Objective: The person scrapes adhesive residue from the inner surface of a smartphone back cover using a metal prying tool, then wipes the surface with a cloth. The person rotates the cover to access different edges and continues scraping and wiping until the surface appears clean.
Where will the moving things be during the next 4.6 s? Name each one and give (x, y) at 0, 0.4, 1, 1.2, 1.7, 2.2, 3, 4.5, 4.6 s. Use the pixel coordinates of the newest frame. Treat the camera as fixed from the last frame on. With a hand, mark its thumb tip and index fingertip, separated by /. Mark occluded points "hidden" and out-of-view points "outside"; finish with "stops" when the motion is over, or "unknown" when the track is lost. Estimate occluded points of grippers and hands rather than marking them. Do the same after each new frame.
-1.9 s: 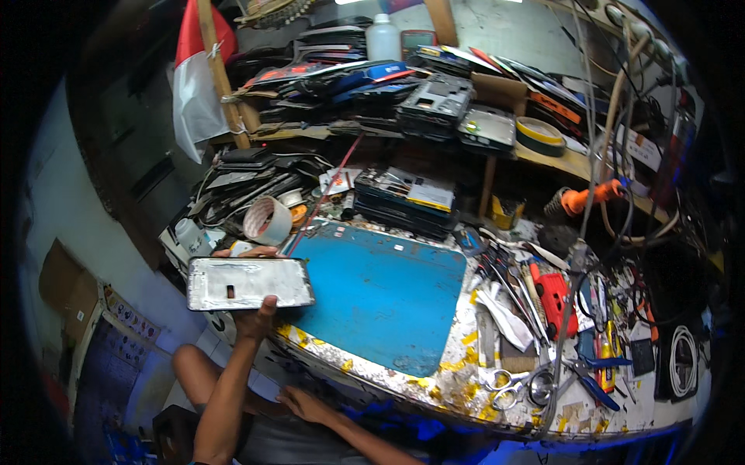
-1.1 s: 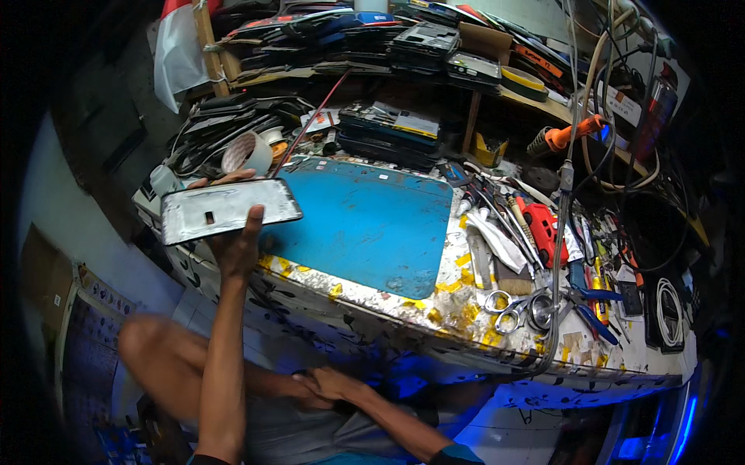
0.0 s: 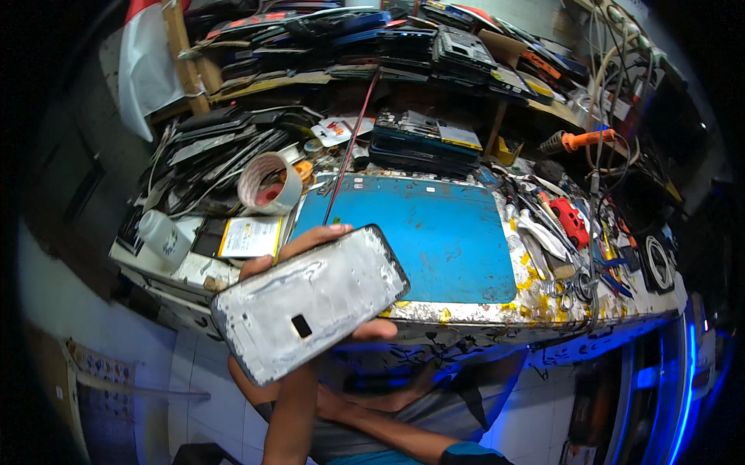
silver phone cover with black rim: (311, 303) (303, 308) (330, 286) (344, 301) (362, 303) (360, 311) (363, 318) (334, 292) (333, 291)
left hand: (387, 333)/(328, 234) (390, 357)/(289, 241) (404, 346)/(329, 241) (397, 387)/(345, 233) (416, 378)/(370, 237) (406, 389)/(356, 245) (396, 379)/(373, 240) (299, 269)/(356, 276) (302, 268)/(360, 277)
right hand: (297, 391)/(288, 375) (351, 394)/(345, 383) (386, 403)/(378, 389) (453, 406)/(439, 411) (435, 303)/(445, 294) (417, 291)/(424, 285) (414, 298)/(420, 293) (415, 312)/(432, 301) (415, 314)/(431, 303)

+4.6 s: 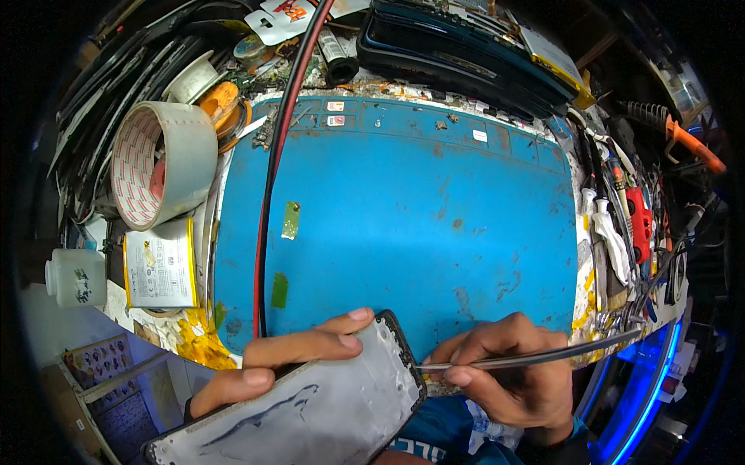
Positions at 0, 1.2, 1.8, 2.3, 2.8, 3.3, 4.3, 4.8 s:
silver phone cover with black rim: (310, 414) (307, 417) (306, 415) (311, 421) (312, 422) (311, 420) (337, 407) (347, 407)
metal tweezers (prying tool): (533, 358) (533, 334) (537, 335) (537, 341) (537, 352) (536, 357) (529, 330) (532, 324)
left hand: (243, 366)/(351, 352) (260, 358)/(377, 354) (265, 358)/(370, 348) (286, 462)/(349, 308) outside/(317, 306) outside/(320, 381) (392, 427)/(363, 347) (376, 404)/(371, 394)
right hand: (438, 381)/(464, 363) (441, 365)/(464, 353) (440, 369)/(463, 360) (440, 375)/(463, 364) (434, 383)/(460, 370) (439, 398)/(446, 377) (444, 364)/(444, 351) (442, 351)/(447, 346)

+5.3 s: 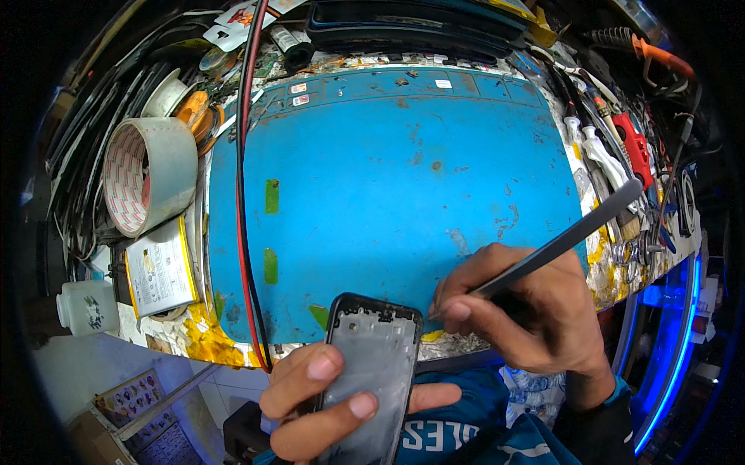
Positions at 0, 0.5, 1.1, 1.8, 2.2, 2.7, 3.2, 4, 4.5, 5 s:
silver phone cover with black rim: (368, 388) (367, 403) (371, 403) (350, 393) (348, 388) (342, 391) (338, 393) outside (303, 416) (309, 372)
metal tweezers (prying tool): (538, 258) (546, 259) (541, 260) (527, 232) (518, 218) (485, 206) (587, 244) (501, 423) outside (520, 419)
left hand: (412, 395)/(375, 346) (412, 397)/(357, 318) (407, 387)/(356, 323) (439, 380)/(321, 328) (424, 367)/(301, 346) (441, 374)/(330, 329) (449, 394)/(329, 340) outside outside/(226, 317) (441, 458)/(237, 191)
right hand: (448, 307)/(450, 305) (443, 310)/(449, 302) (442, 301)/(449, 302) (426, 290)/(431, 286) (414, 289)/(418, 285) (405, 290)/(411, 283) (516, 272)/(504, 258) (452, 444)/(460, 435) outside outside

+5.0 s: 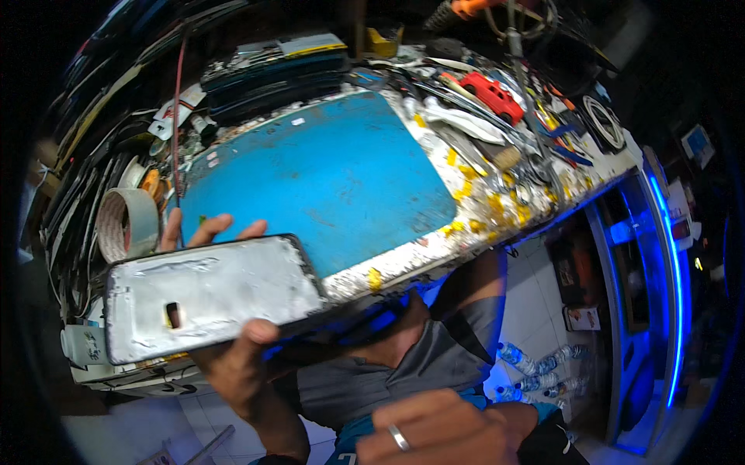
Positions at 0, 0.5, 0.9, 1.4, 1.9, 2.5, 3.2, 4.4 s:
silver phone cover with black rim: (212, 298) (206, 302) (196, 276) (213, 313) (223, 329) (226, 329) (221, 329) (202, 306)
metal tweezers (prying tool): (410, 338) (417, 236) (414, 193) (392, 203) (397, 223) (387, 204) (382, 203) (365, 186)
left hand: (279, 333)/(179, 218) (336, 368)/(168, 238) (274, 358)/(183, 206) (333, 378)/(186, 212) (345, 363)/(226, 223) (343, 418)/(227, 221) (341, 445)/(229, 217) (304, 386)/(203, 212)
right hand: outside (375, 244)/(371, 212) (368, 251)/(367, 242) (348, 263)/(347, 251) (346, 276)/(340, 263) (335, 261)/(337, 256) (327, 257)/(326, 248) (316, 240)/(318, 239)

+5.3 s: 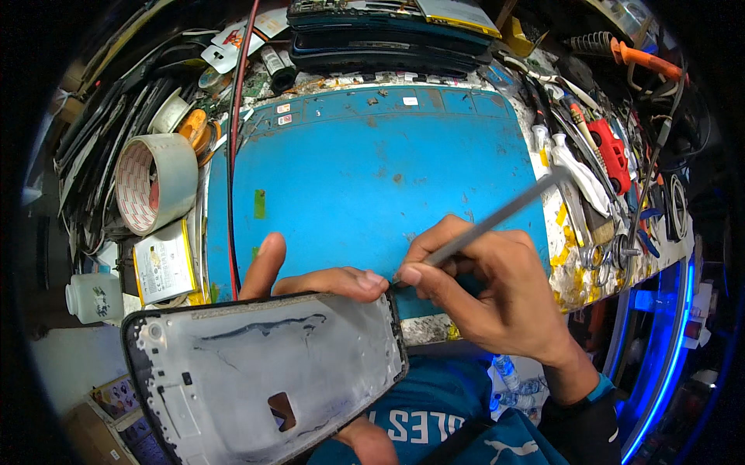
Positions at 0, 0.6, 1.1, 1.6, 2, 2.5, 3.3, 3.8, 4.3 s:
silver phone cover with black rim: (272, 372) (270, 374) (271, 374) (276, 371) (274, 380) (259, 369) (217, 446) (243, 386) (302, 393)
metal tweezers (prying tool): (481, 228) (486, 231) (487, 230) (488, 232) (494, 252) (518, 227) (491, 377) (529, 316) (496, 374)
left hand: (296, 405)/(253, 209) (221, 371)/(242, 216) (231, 426)/(269, 223) outside/(337, 255) (240, 379)/(248, 222) (214, 369)/(214, 227) outside/(131, 326) outside/(203, 270) outside/(249, 328)
right hand: (412, 277)/(411, 272) (416, 290)/(416, 279) (413, 293)/(411, 283) (413, 300)/(414, 290) (411, 319)/(415, 309) (434, 266)/(434, 251) (424, 437)/(407, 369) (488, 313)/(494, 273) (440, 368)/(452, 354)

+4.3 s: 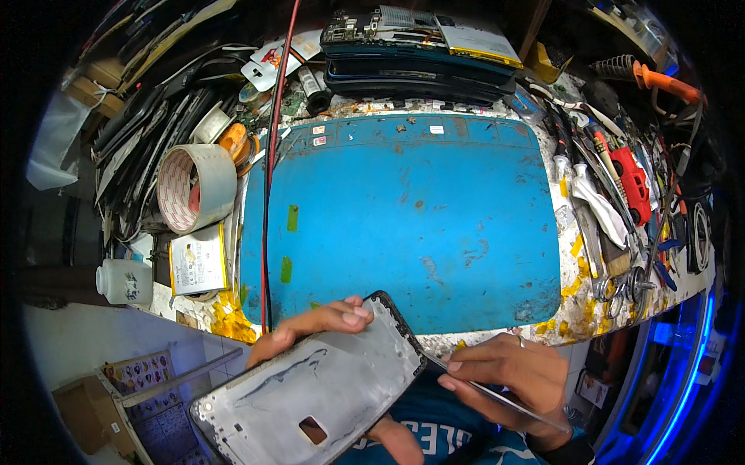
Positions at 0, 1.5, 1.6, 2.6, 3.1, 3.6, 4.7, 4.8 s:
silver phone cover with black rim: (312, 389) (326, 396) (327, 396) (325, 388) (331, 395) (341, 400) (341, 400) (332, 400)
metal tweezers (prying tool): (495, 395) (468, 397) (469, 397) (488, 377) (470, 366) (466, 369) (458, 358) (454, 348)
left hand: outside/(274, 326) outside/(265, 333) outside/(265, 332) (378, 457)/(269, 334) (404, 462)/(277, 367) (415, 452)/(278, 380) (417, 460)/(270, 379) (413, 456)/(276, 368)
right hand: (444, 384)/(456, 372) (434, 380)/(448, 372) (433, 379)/(447, 372) (433, 368)/(458, 359) (418, 354)/(434, 342) (414, 354)/(436, 352) (406, 340)/(423, 342) (405, 334)/(422, 335)

